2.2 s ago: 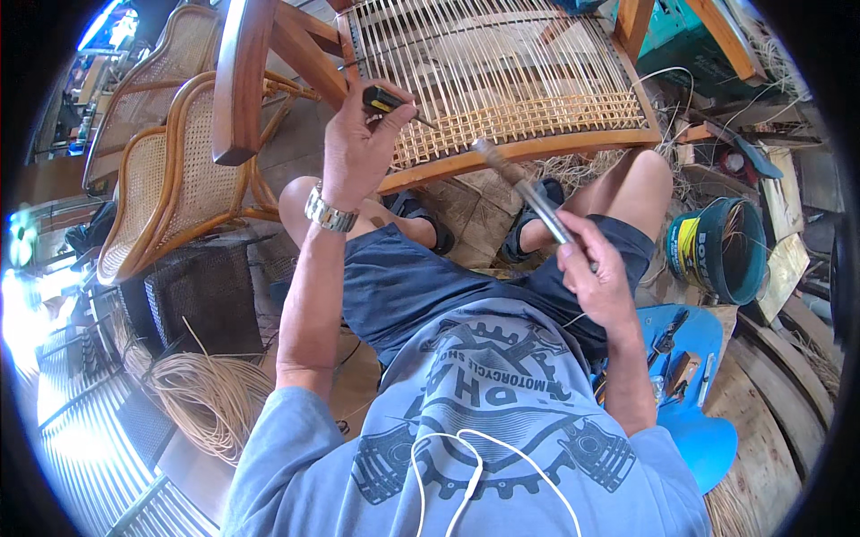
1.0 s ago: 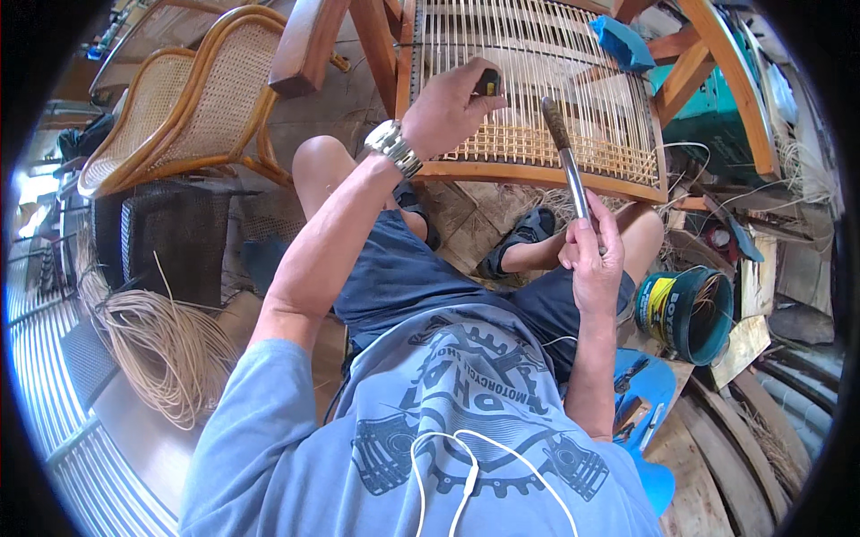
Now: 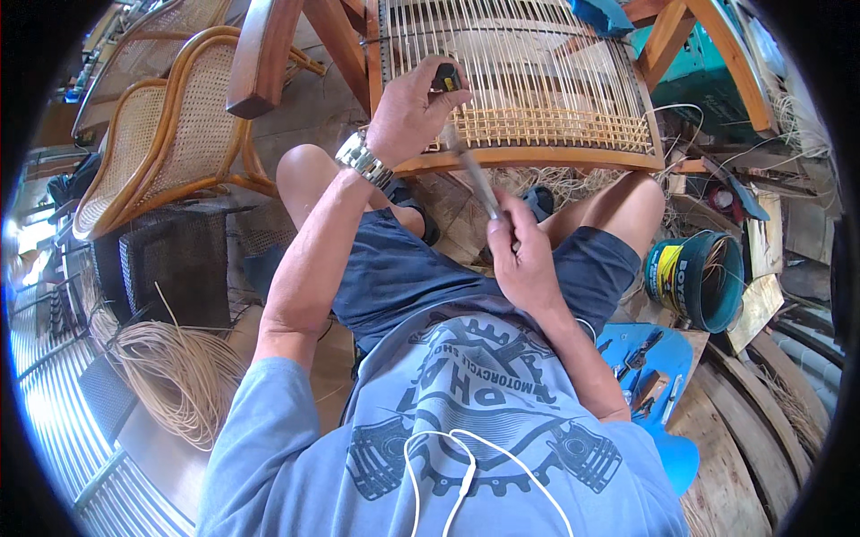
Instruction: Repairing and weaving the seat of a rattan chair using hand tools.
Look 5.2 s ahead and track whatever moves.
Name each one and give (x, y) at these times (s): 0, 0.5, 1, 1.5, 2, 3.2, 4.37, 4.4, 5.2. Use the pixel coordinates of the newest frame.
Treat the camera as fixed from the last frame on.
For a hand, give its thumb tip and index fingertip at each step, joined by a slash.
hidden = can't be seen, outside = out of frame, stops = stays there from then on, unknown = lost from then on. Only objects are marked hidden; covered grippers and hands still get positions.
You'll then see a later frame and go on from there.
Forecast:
metal rod with wrapped tip: (478, 181) (480, 167) (468, 188) (456, 199) (478, 198) (551, 159) (488, 198) (479, 200) (471, 202)
right hand: (491, 229)/(489, 200) (496, 216)/(498, 184) (488, 229)/(486, 197) (479, 241)/(477, 208) (500, 247)/(502, 215) (567, 205)/(561, 179) (525, 247)/(521, 214) (515, 248)/(511, 213) (505, 247)/(498, 214)

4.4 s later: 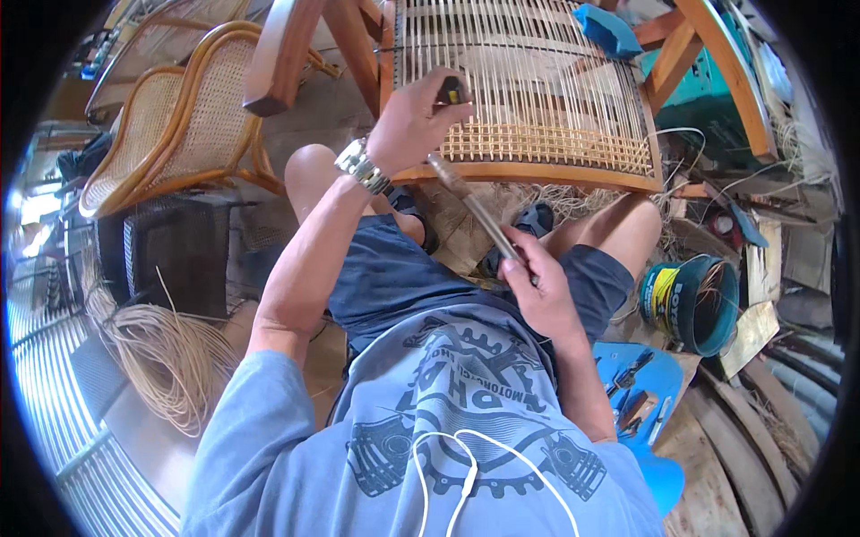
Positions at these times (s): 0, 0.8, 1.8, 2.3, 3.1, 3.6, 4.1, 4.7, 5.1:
black and yellow handled awl: (450, 91) (455, 91) (451, 87) (470, 73) (486, 79) (485, 75) (479, 82) (455, 97) (458, 102)
metal rod with wrapped tip: (478, 211) (471, 212) (484, 195) (545, 184) (557, 163) (567, 149) (561, 170) (471, 222) (502, 201)
left hand: (463, 105)/(459, 90) (474, 108)/(466, 91) (472, 106)/(467, 91) (491, 93)/(486, 77) (499, 102)/(498, 88) (496, 92)/(491, 78) (494, 104)/(489, 90) (474, 119)/(470, 104) (477, 123)/(473, 107)
right hand: (510, 259)/(509, 226) (501, 258)/(496, 226) (505, 251)/(504, 220) (555, 239)/(557, 210) (571, 206)/(566, 182) (579, 197)/(576, 172) (582, 223)/(577, 197) (501, 270)/(498, 240) (513, 259)/(512, 230)

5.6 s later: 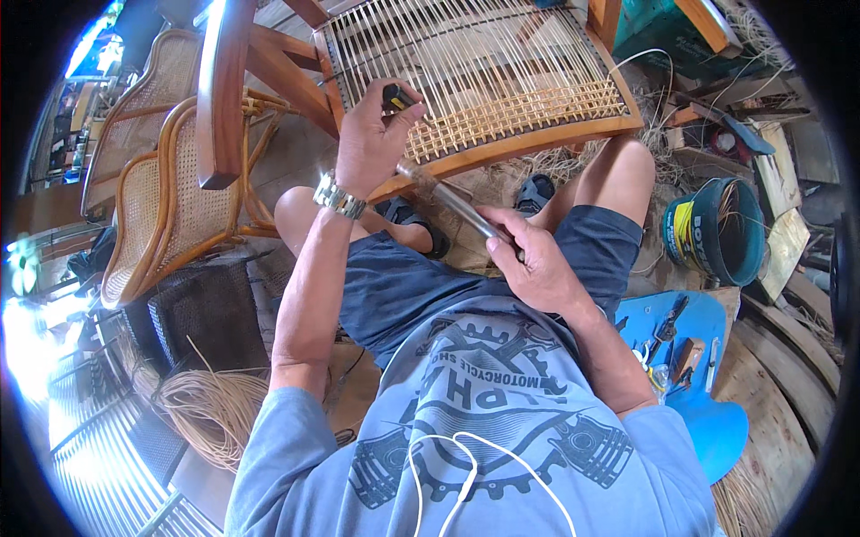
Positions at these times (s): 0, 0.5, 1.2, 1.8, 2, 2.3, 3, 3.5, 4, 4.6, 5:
black and yellow handled awl: (396, 99) (397, 90) (402, 89) (394, 86) (406, 86) (393, 85) (410, 81) (402, 87) (406, 83) (408, 81) (399, 79)
metal rod with wrapped tip: (454, 203) (465, 186) (447, 198) (450, 185) (450, 189) (454, 183) (460, 177) (449, 187) (453, 181) (465, 167) (460, 167)
left hand: (422, 109)/(410, 95) (417, 98)/(406, 84) (426, 100)/(418, 87) (420, 97)/(411, 84) (426, 97)/(416, 84) (419, 97)/(408, 82) (428, 92)/(421, 78) (423, 98)/(415, 84) (426, 94)/(416, 81) (427, 94)/(417, 82) (420, 90)/(409, 78)
right hand: (493, 239)/(484, 209) (501, 229)/(494, 200) (482, 239)/(472, 210) (486, 225)/(476, 193) (484, 226)/(474, 197) (493, 228)/(487, 197) (486, 223)/(481, 193) (478, 229)/(473, 194) (482, 224)/(477, 194) (494, 218)/(490, 185) (489, 221)/(484, 189)

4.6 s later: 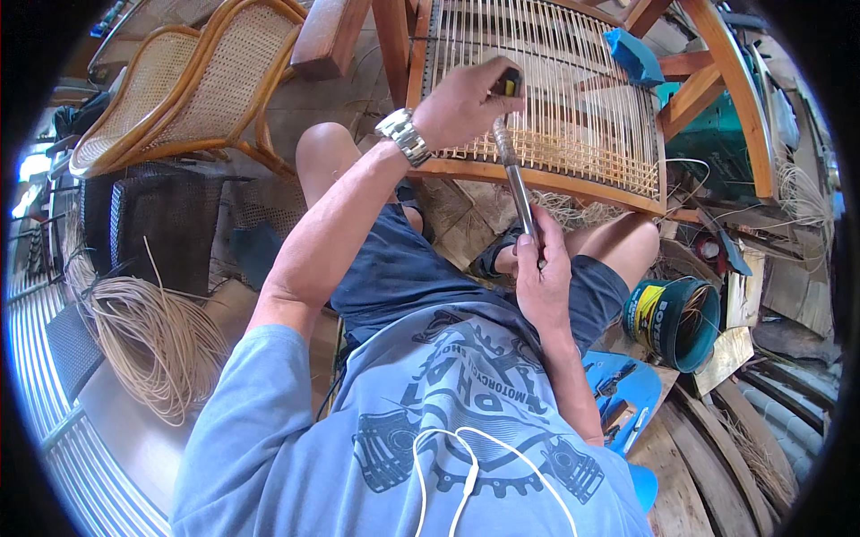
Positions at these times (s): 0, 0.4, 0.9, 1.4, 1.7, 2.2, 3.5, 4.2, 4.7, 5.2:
black and yellow handled awl: (509, 83) (501, 77) (487, 76) (518, 82) (522, 80) (511, 84) (527, 90) (523, 97) (495, 91) (504, 93)
metal rod with wrapped tip: (516, 183) (510, 180) (512, 186) (586, 175) (592, 166) (522, 204) (575, 188) (570, 206) (592, 207) (583, 202)
left hand: (520, 104)/(515, 89) (514, 97)/(510, 81) (506, 97)/(503, 81) (529, 103)/(529, 89) (533, 104)/(533, 90) (527, 106)/(524, 89) (537, 114)/(539, 98) (539, 121)/(540, 106) (511, 113)/(512, 98) (521, 111)/(519, 95)
right hand: (523, 239)/(529, 208) (516, 239)/(521, 209) (524, 249)/(533, 219) (584, 223)/(591, 198) (588, 212)/(594, 189) (530, 254)/(534, 225) (577, 231)/(580, 206) (569, 252)/(569, 227) (577, 276)/(592, 241) (582, 265)/(590, 235)

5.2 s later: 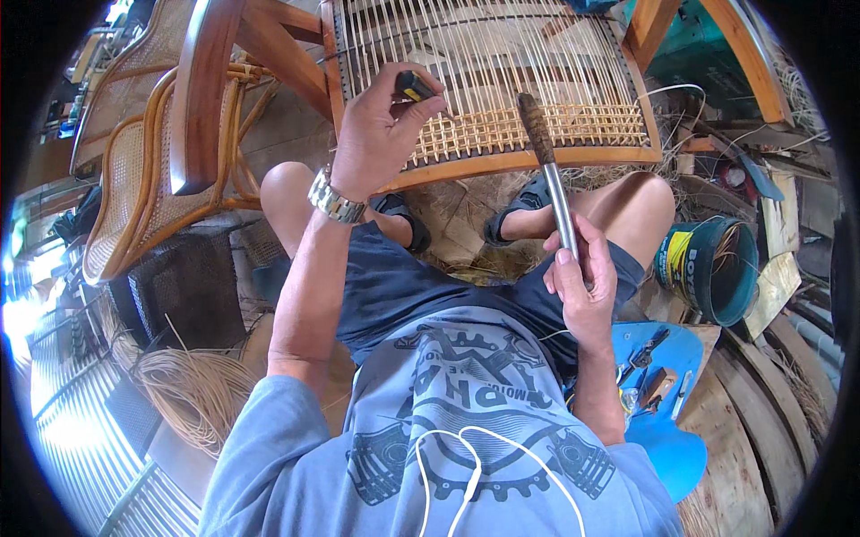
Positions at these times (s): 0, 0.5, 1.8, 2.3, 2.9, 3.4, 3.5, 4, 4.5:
black and yellow handled awl: (414, 89) (433, 71) (437, 72) (430, 75) (443, 74) (429, 89) (439, 95) (433, 65) (457, 63)
metal rod with wrapped tip: (551, 176) (541, 155) (526, 157) (475, 178) (542, 150) (539, 180) (539, 180) (531, 185) (554, 150)
left hand: (439, 101)/(433, 83) (460, 93)/(451, 72) (467, 91)/(459, 71) (456, 91)/(450, 74) (470, 93)/(462, 73) (456, 105)/(449, 85) (463, 111)/(456, 92) (461, 81)/(453, 63) (483, 87)/(477, 70)
right hand: (563, 251)/(569, 212) (551, 219)/(555, 182) (541, 221)/(542, 188) (495, 238)/(495, 203) (548, 211)/(550, 180) (550, 244)/(552, 213) (548, 244)/(552, 214) (541, 243)/(544, 213) (566, 209)/(564, 180)

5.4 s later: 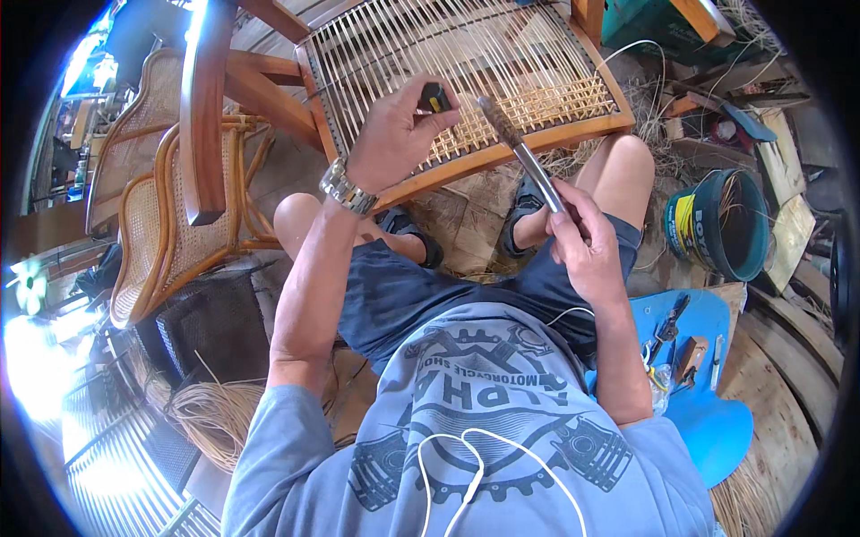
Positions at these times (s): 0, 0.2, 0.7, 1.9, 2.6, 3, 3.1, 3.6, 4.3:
black and yellow handled awl: (434, 99) (396, 104) (427, 102) (394, 91) (409, 88) (421, 79) (420, 76) (429, 81) (419, 80)
metal rod with wrapped tip: (527, 158) (495, 221) (521, 165) (453, 196) (477, 175) (530, 130) (511, 141) (533, 143) (543, 158)
left hand: (451, 114)/(447, 99) (422, 116)/(417, 98) (453, 117)/(448, 101) (418, 98)/(409, 85) (436, 96)/(425, 81) (446, 89)/(435, 76) (447, 88)/(436, 74) (456, 98)/(448, 83) (446, 93)/(436, 80)
right hand: (556, 218)/(550, 189) (534, 258)/(526, 232) (546, 226)/(544, 194) (489, 232)/(480, 198) (509, 232)/(506, 203) (551, 186)/(547, 161) (547, 186)/(540, 161) (559, 197)/(550, 171) (570, 210)/(564, 183)

